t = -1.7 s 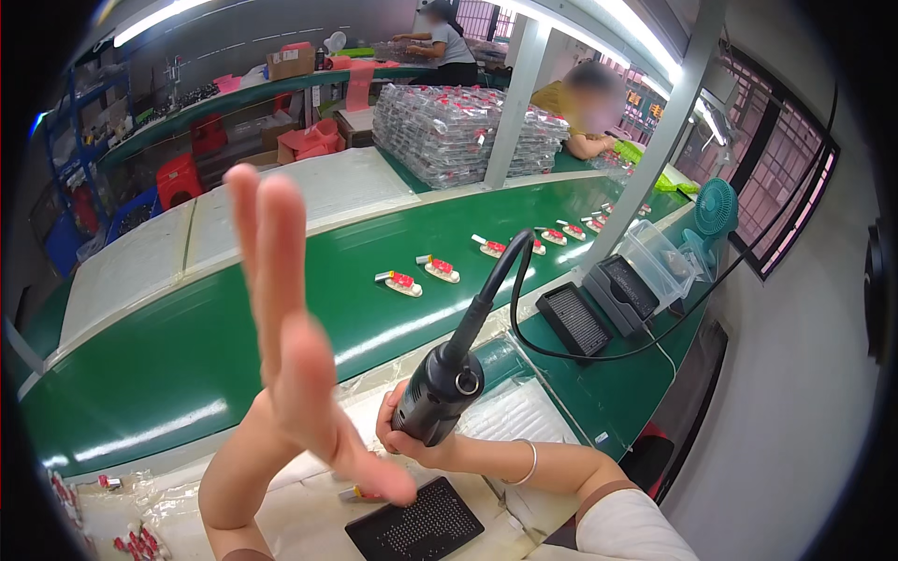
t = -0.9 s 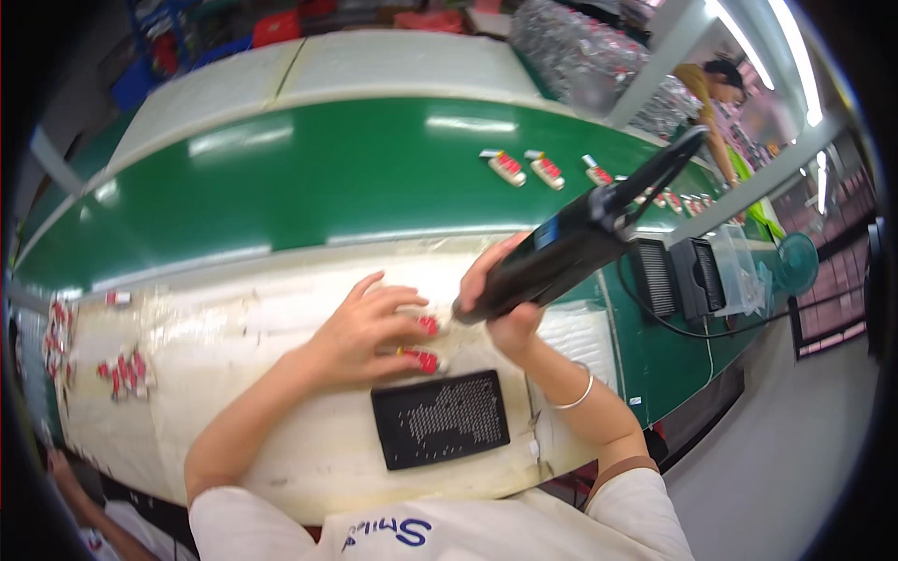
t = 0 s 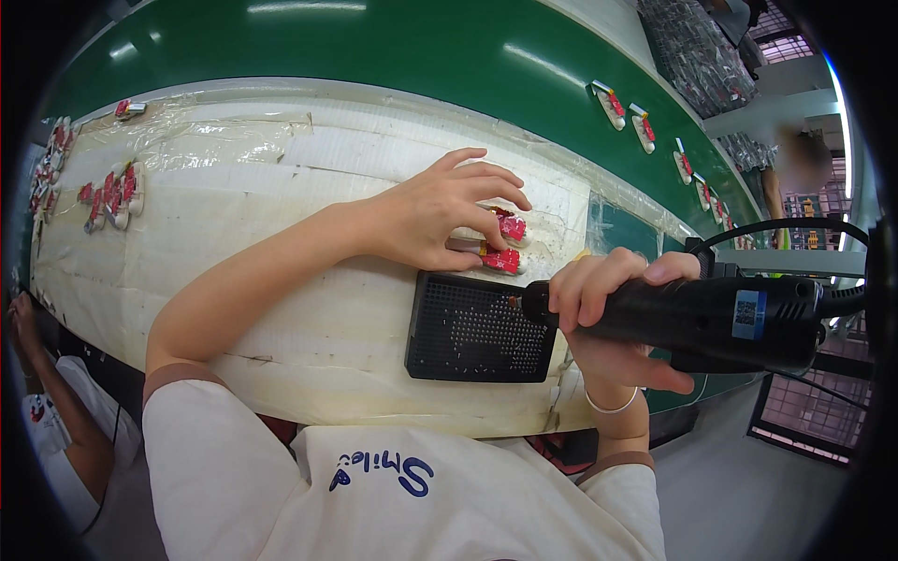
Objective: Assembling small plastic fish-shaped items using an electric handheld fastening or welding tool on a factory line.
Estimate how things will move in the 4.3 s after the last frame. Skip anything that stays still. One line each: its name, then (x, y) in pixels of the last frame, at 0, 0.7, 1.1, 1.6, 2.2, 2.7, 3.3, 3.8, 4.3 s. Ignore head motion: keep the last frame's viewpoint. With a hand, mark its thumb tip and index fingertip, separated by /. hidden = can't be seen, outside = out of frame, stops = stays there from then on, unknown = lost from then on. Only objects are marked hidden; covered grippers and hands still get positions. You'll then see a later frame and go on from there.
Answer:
black electric screwdriver: (681, 317) (692, 338) (675, 288) (667, 289) (652, 324) (685, 349) (696, 279) (725, 286) (689, 277)
left hand: (470, 260)/(498, 253) (478, 261)/(492, 253) (483, 260)/(479, 249) (486, 262)/(480, 250) (476, 267)/(480, 253) (480, 270)/(491, 254) (459, 270)/(473, 257) (471, 265)/(487, 251) unknown
right hand: (693, 416)/(655, 269) (703, 446)/(688, 280) (687, 405)/(649, 233) (655, 402)/(634, 230) (673, 435)/(621, 275) (657, 460)/(648, 300) (656, 375)/(647, 226) (725, 390)/(696, 239) (699, 381)/(658, 226)

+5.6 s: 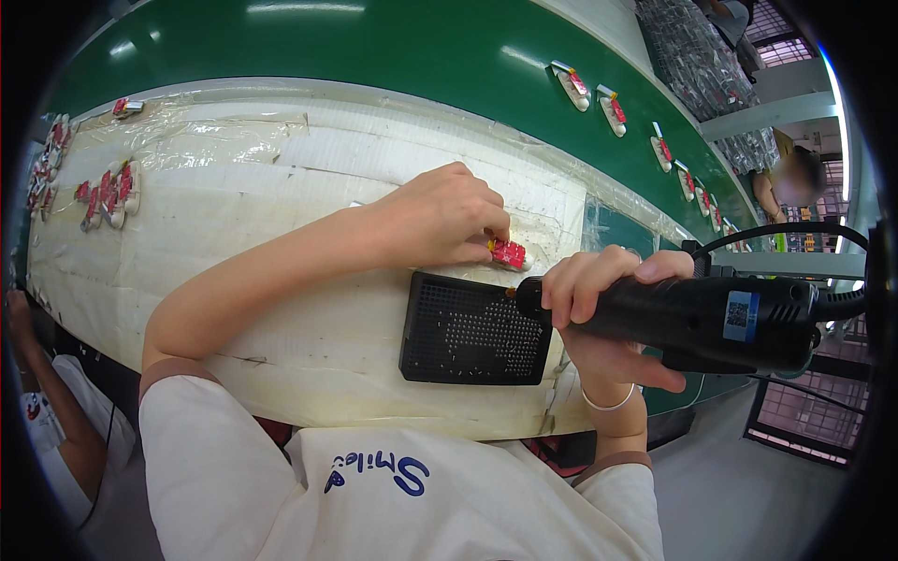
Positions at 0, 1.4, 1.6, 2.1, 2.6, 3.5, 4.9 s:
black electric screwdriver: (673, 317) (696, 358) (696, 355) (697, 356) (697, 339) (671, 297) (704, 315)
left hand: (483, 255)/(492, 236) (490, 314)/(488, 302) (492, 309)/(488, 297) (497, 310)/(489, 302) (489, 284)/(496, 278) (470, 272)/(482, 268) (483, 277)/(495, 269)
right hand: (687, 416)/(645, 268) (696, 472)/(697, 317) (695, 471)/(697, 315) (696, 469)/(702, 313) (706, 455)/(698, 291) (660, 419)/(647, 250) (706, 437)/(697, 274)

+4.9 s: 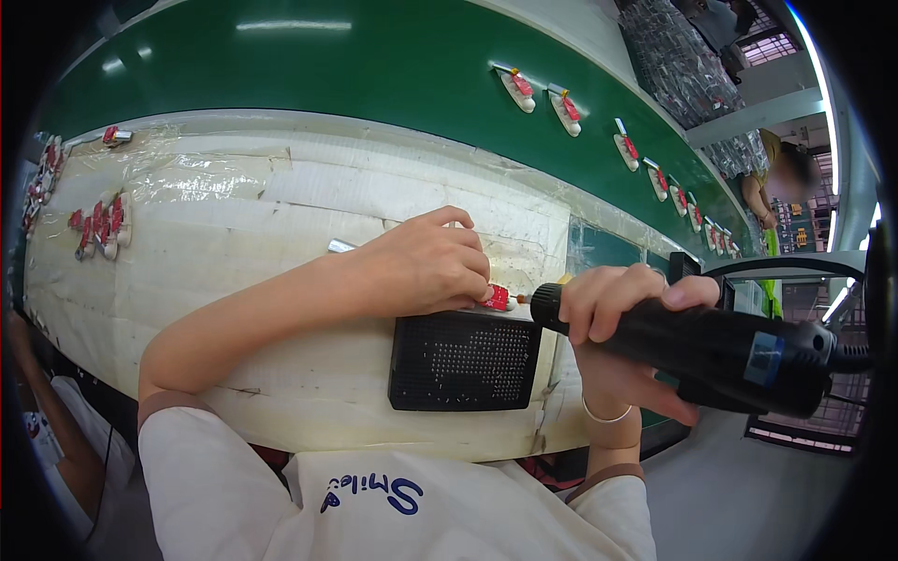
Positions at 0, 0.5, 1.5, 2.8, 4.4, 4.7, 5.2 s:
black electric screwdriver: (685, 339) (668, 306) (675, 247) (674, 252) (659, 261) stops
red and white plastic toy: (495, 297) (493, 296) hidden (262, 233) (262, 233) hidden hidden
left hand: (470, 305)/(482, 297) (471, 307)/(473, 301) (499, 334)/(527, 314) (376, 286)/(369, 282) (494, 402)/(530, 355) (479, 417)/(524, 375) (482, 436)/(528, 389)
right hand: (690, 456)/(677, 299) (669, 400)/(630, 258) (679, 293)/(641, 206) (685, 292)/(648, 208) (641, 305)/(623, 229) (637, 293)/(621, 218) (638, 300)/(619, 225)

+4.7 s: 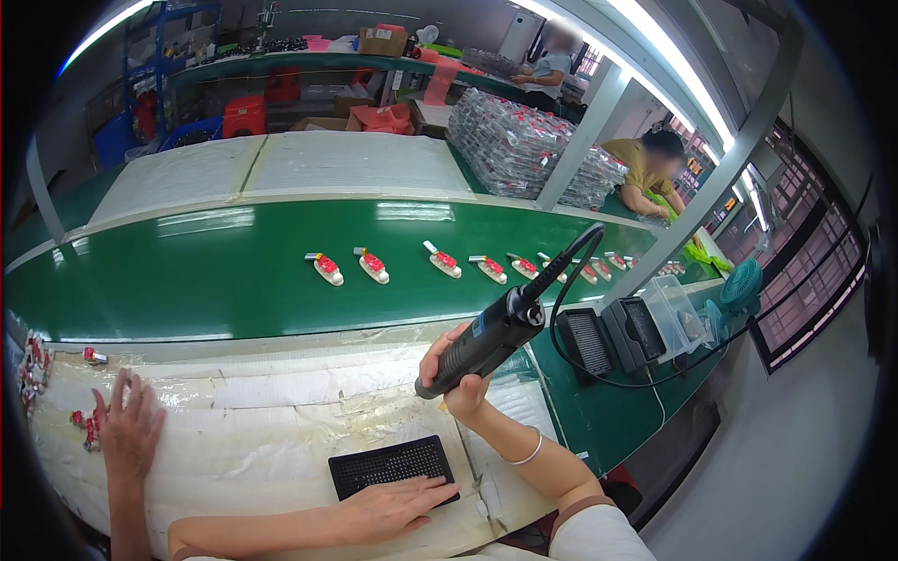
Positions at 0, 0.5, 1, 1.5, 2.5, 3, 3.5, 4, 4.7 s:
red and white plastic toy: (327, 268) (327, 268) (327, 268) (322, 272) (390, 405) stops
red and white plastic toy: (372, 265) (372, 265) (372, 265) (372, 265) (390, 380) stops
red and white plastic toy: (445, 261) (445, 261) (445, 261) (445, 261) (445, 261) (445, 261) (445, 261) (445, 261) (430, 272)
left hand: (430, 527)/(450, 482) (436, 539)/(454, 490) (370, 419)/(389, 402) (318, 276)/(325, 258) (389, 422)/(385, 396) (393, 425)/(386, 396) (391, 425)/(387, 401) (383, 392)/(384, 372) (422, 282)/(425, 268)
right hand: (469, 384)/(447, 333) (471, 388)/(448, 339) (475, 390)/(454, 337) (487, 388)/(460, 336) (487, 394)/(460, 346) (489, 393)/(461, 344) (488, 396)/(459, 342) stops

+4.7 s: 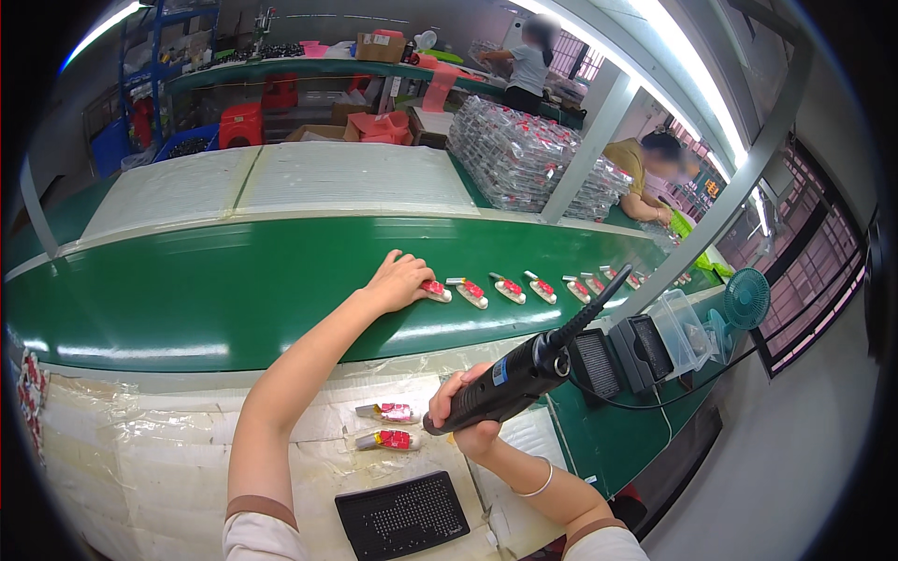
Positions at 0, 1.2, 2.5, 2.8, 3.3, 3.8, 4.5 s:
black electric screwdriver: (500, 387) (497, 385) (497, 383) (496, 390) (497, 384) (507, 399) (486, 484)
red and white plastic toy: (393, 440) (393, 440) (392, 441) (389, 452) (387, 447) (384, 456) (381, 462)
red and white plastic toy: (435, 289) (407, 370) (404, 393) stops
red and white plastic toy: (471, 292) (406, 344) (396, 368) stops
left hand: (427, 299)/(429, 284) (403, 382)/(405, 362) (384, 452)/(388, 432) (385, 454)/(383, 441) (385, 451)/(382, 438) (382, 459)/(383, 440) (387, 460)/(384, 447)
right hand: (492, 433)/(464, 377) (491, 430)/(461, 376) (495, 424)/(467, 368) (493, 431)/(464, 371) (494, 426)/(467, 366) (518, 443)/(479, 372) (540, 543)/(456, 459)

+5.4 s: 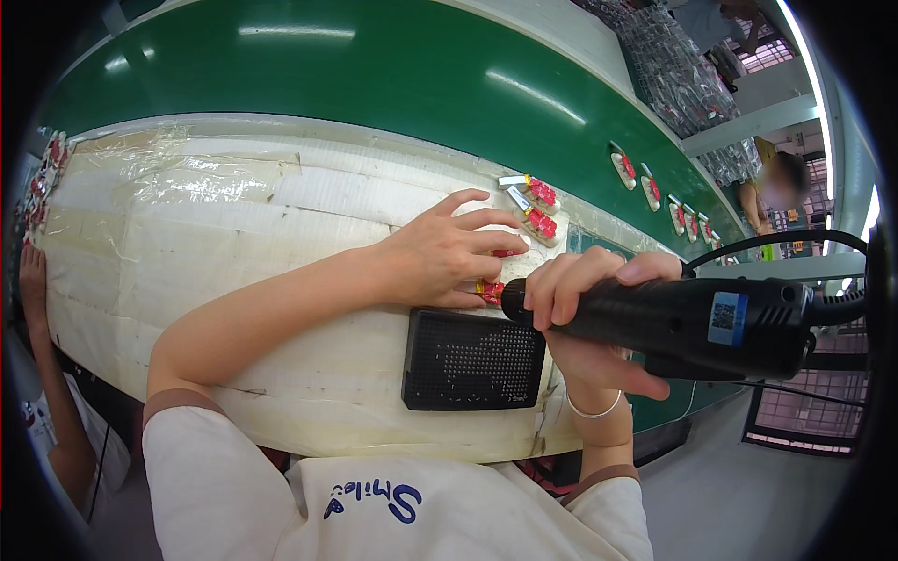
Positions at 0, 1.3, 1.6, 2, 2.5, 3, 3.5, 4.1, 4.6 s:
black electric screwdriver: (662, 318) (645, 309) (646, 311) (650, 310) (650, 310) (651, 313) (652, 313) (653, 315) (673, 351)
left hand: (478, 300)/(482, 279) (476, 298)/(476, 280) (476, 299)/(480, 279) (470, 298)/(483, 283) (463, 287)/(474, 280) (465, 285)/(472, 272) (471, 291)/(477, 277) (474, 295)/(473, 279) (471, 304)/(468, 287)
right hand: (670, 429)/(636, 270) (625, 397)/(593, 267) (627, 395)/(597, 269) (627, 397)/(599, 268) (630, 395)/(601, 269) (636, 391)/(605, 270) (634, 393)/(603, 270) (634, 396)/(605, 270) (667, 436)/(640, 307)

